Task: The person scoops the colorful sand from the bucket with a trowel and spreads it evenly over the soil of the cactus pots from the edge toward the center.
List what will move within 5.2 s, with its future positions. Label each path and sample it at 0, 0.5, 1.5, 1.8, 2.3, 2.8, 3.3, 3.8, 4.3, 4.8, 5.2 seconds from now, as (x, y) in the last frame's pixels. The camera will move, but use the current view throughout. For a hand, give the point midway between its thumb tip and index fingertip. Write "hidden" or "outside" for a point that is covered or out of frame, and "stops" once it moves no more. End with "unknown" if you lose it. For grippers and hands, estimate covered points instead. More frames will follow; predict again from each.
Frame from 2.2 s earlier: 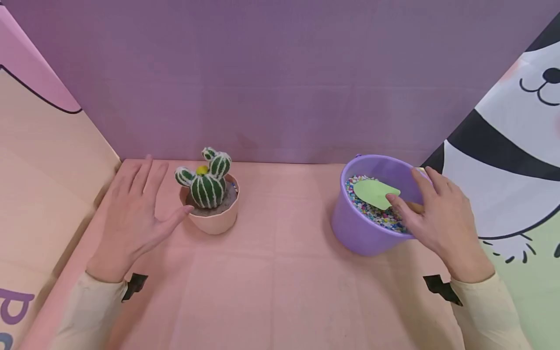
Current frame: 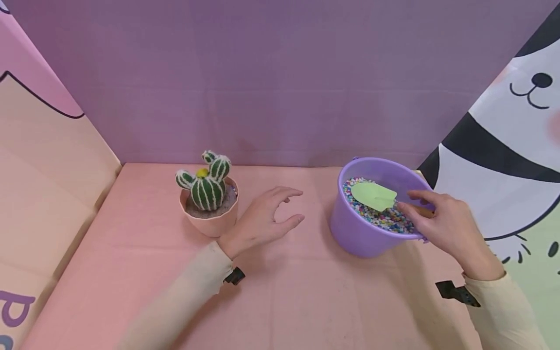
green trowel with wooden handle: (383, 199) (383, 199) (385, 200) (391, 199) (404, 196) (389, 203) (391, 203) (398, 198) (401, 198) (402, 197) (397, 196)
left hand: (312, 204) (327, 198) (357, 196) (357, 196) (357, 197) (357, 197) (357, 197) (359, 197) (358, 197) (355, 193) (342, 194)
right hand: (408, 201) (406, 203) (401, 206) (409, 204) (422, 202) (403, 206) (406, 204) (419, 203) stops

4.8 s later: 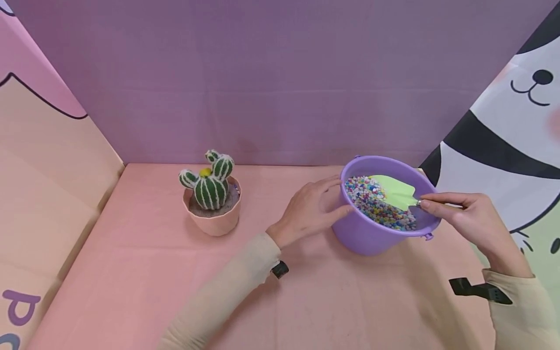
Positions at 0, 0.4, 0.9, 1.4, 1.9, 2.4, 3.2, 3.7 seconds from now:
green trowel with wooden handle: (404, 195) (400, 195) (392, 193) (384, 191) (371, 191) (361, 192) (339, 193) (330, 192)
left hand: (357, 192) (345, 193) (331, 193) (316, 193) (299, 192) (276, 194) (242, 197) (219, 196)
right hand: (426, 201) (423, 200) (415, 198) (405, 195) (393, 195) (383, 196) (361, 198) (350, 195)

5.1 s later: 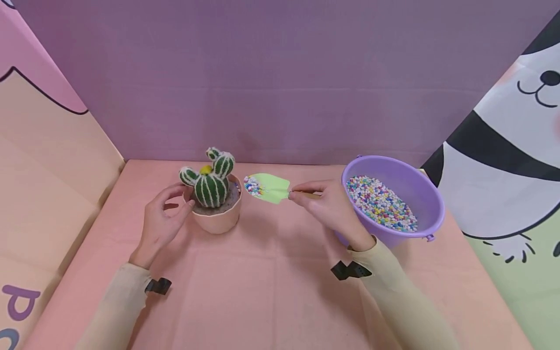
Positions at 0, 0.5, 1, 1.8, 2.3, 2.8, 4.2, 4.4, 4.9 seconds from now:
green trowel with wooden handle: (279, 190) (268, 189) (261, 187) stops
left hand: (203, 194) (206, 193) (207, 197) (209, 199) (210, 202) (210, 205) (217, 203) (215, 202) (217, 197)
right hand: (300, 193) (288, 191) (279, 189) stops

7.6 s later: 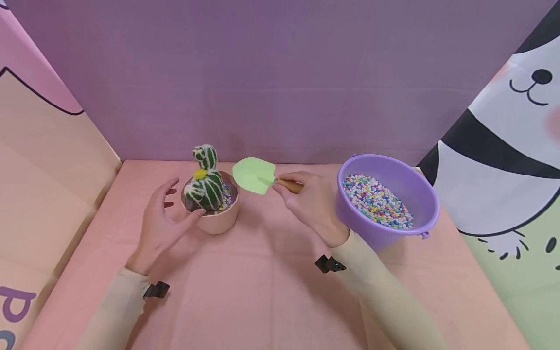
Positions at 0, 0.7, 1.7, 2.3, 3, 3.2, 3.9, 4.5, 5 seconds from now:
green trowel with wooden handle: (265, 178) (281, 174) (318, 173) (341, 173) (360, 175) (369, 177) (383, 183) (383, 195) (402, 206)
left hand: (205, 193) (204, 189) (224, 195) (251, 199) (281, 217) (290, 219) (319, 217) (347, 205) (355, 200)
right hand: (286, 181) (302, 177) (338, 178) (361, 182) (380, 184) (388, 186) (401, 190) (402, 196) (419, 203)

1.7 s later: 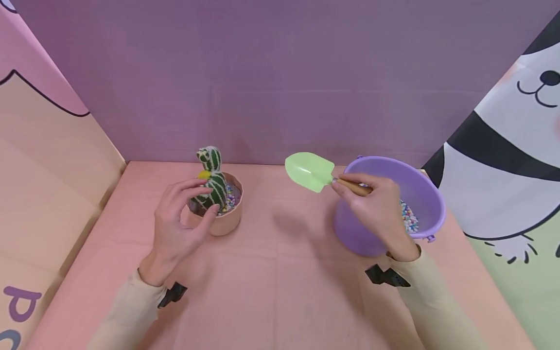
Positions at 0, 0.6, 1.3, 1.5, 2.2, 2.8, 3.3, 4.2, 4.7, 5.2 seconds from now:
green trowel with wooden handle: (322, 175) (345, 175) (365, 178) (373, 180) (387, 186) (387, 197) (407, 208) (390, 207) (391, 206) (399, 199)
left hand: (228, 197) (255, 202) (285, 219) (294, 221) (324, 220) (351, 207) (360, 202) (365, 204) stops
right hand: (343, 180) (365, 184) (385, 186) (392, 188) (406, 193) (407, 199) (424, 206) (404, 207) (408, 206) (423, 205)

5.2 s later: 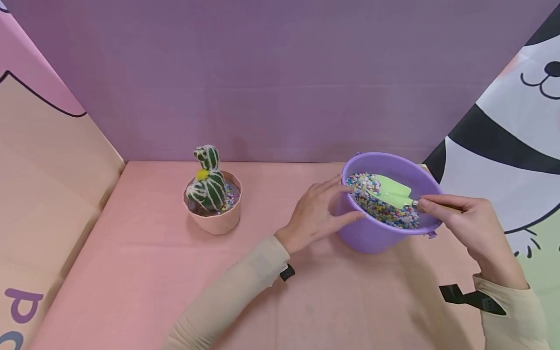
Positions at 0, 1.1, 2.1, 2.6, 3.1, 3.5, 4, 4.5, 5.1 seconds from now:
green trowel with wooden handle: (400, 195) (401, 191) (394, 192) (381, 193) (369, 191) (360, 193) (345, 192) (336, 194) (315, 196)
left hand: (365, 202) (365, 201) (350, 199) (330, 198) (317, 198) (309, 198) (299, 201) (286, 209) (271, 216)
right hand: (424, 202) (428, 200) (418, 199) (406, 198) (394, 198) (385, 199) (370, 198) (359, 198) (338, 199)

